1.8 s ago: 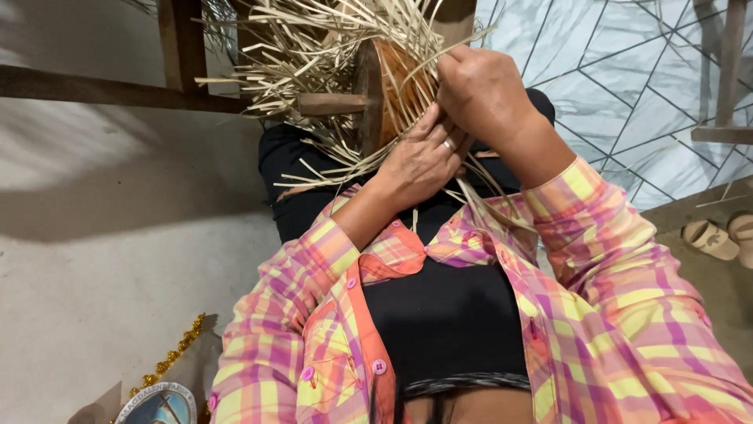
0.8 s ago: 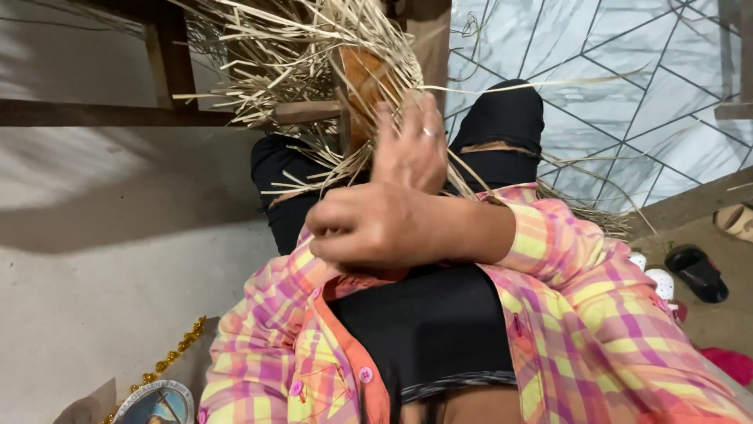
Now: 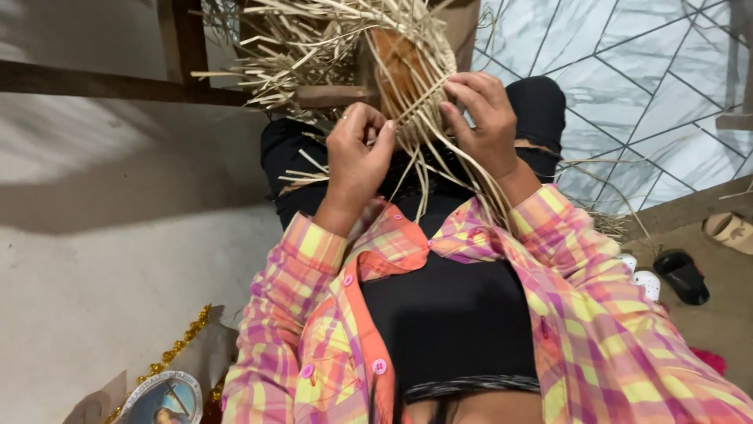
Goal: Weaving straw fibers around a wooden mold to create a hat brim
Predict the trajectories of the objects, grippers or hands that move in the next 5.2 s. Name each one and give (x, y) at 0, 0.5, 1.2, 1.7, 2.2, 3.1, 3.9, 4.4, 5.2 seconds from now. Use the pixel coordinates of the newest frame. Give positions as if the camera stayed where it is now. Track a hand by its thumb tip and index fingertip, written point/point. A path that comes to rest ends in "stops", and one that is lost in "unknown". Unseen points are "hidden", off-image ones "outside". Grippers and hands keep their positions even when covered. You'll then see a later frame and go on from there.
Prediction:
left hand: (389, 126)/(380, 134) (391, 134)/(381, 129) (395, 131)/(394, 112) (403, 134)/(392, 124) (403, 135)/(391, 132) (400, 125)/(380, 115) (400, 120)/(380, 62) (402, 123)/(380, 62) (408, 130)/(376, 56)
right hand: (441, 102)/(446, 86) (442, 106)/(448, 89) (404, 119)/(404, 105) (405, 104)/(404, 100) (417, 115)/(414, 110) (427, 145)/(430, 149) (422, 138)/(418, 133) (421, 115)/(425, 119) (412, 104)/(416, 94)

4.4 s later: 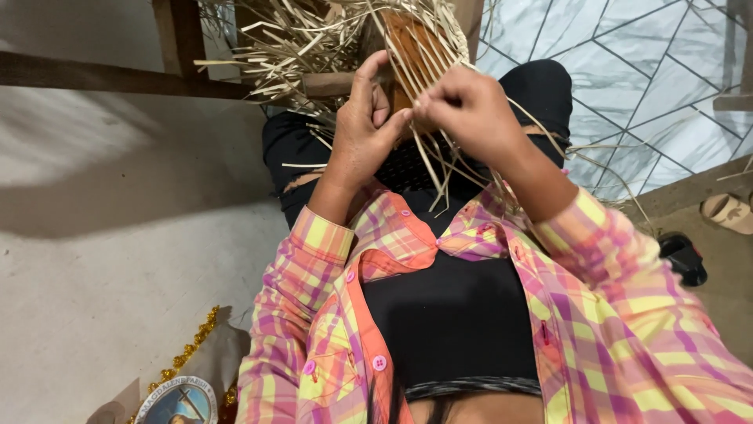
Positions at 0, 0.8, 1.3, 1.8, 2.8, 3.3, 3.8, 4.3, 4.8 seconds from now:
woven straw hat piece with loose fibers: (433, 59) (429, 51) (428, 53) (430, 67) (426, 59) (427, 58) (427, 59) (414, 63) (396, 50)
left hand: (406, 116)/(383, 52) (412, 123)/(378, 46) (415, 122)/(395, 48) (415, 109)/(377, 41) (405, 112)/(411, 41) (417, 114)/(403, 36) (402, 107)/(393, 27) (405, 106)/(392, 23) (407, 110)/(381, 14)
right hand: (425, 108)/(429, 112) (416, 96)/(420, 86) (418, 109)/(412, 84) (463, 116)/(468, 120) (417, 95)/(409, 72) (430, 118)/(431, 109) (428, 134)/(432, 131) (420, 61)/(420, 51) (413, 102)/(404, 83)

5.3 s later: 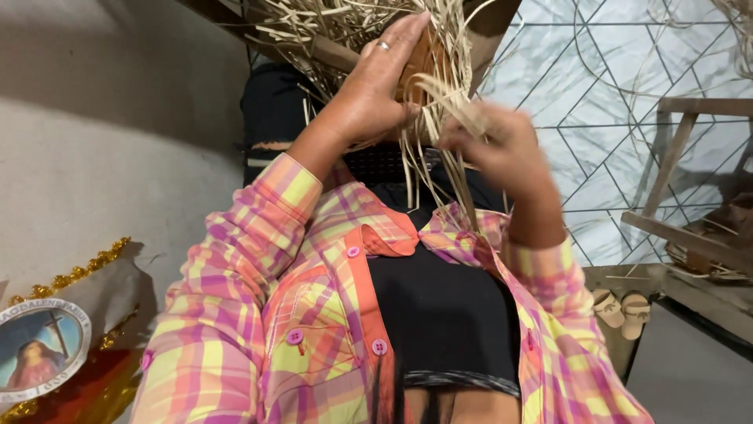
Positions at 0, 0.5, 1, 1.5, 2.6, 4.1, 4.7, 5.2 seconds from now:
woven straw hat piece with loose fibers: (435, 64) (438, 65) (434, 59) (437, 55) (443, 49) (446, 67) (442, 66) (447, 60)
left hand: (408, 111)/(427, 14) (403, 111)/(424, 9) (437, 106)/(433, 22) (410, 107)/(452, 14) (424, 97)/(435, 18) (425, 105)/(434, 22) (422, 103)/(433, 25) (427, 100)/(438, 19)
right hand: (443, 144)/(444, 132) (433, 140)/(436, 136) (440, 83)/(431, 78) (443, 84)/(443, 72) (442, 92)/(433, 87) (483, 115)/(451, 139) (453, 133)/(454, 125) (448, 120)/(450, 122)

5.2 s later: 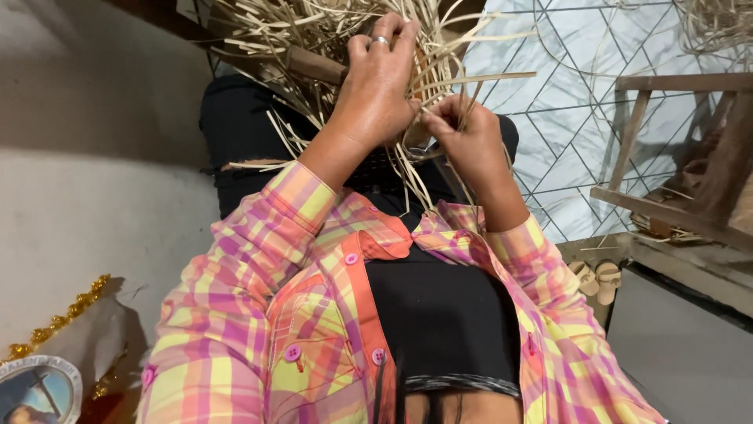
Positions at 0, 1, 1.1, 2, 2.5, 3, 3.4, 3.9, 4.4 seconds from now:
left hand: (407, 102)/(412, 21) (422, 106)/(431, 37) (412, 108)/(446, 41) (417, 111)/(417, 39) (408, 109)/(417, 42) (407, 103)/(413, 45) (396, 109)/(435, 41) (415, 101)/(414, 54) (419, 105)/(414, 55)
right hand: (429, 120)/(432, 122) (441, 107)/(437, 88) (436, 106)/(436, 86) (428, 153)/(435, 149) (437, 124)/(435, 122) (460, 70)/(460, 49) (423, 89)/(420, 61) (437, 143)/(437, 133) (441, 113)/(438, 111)

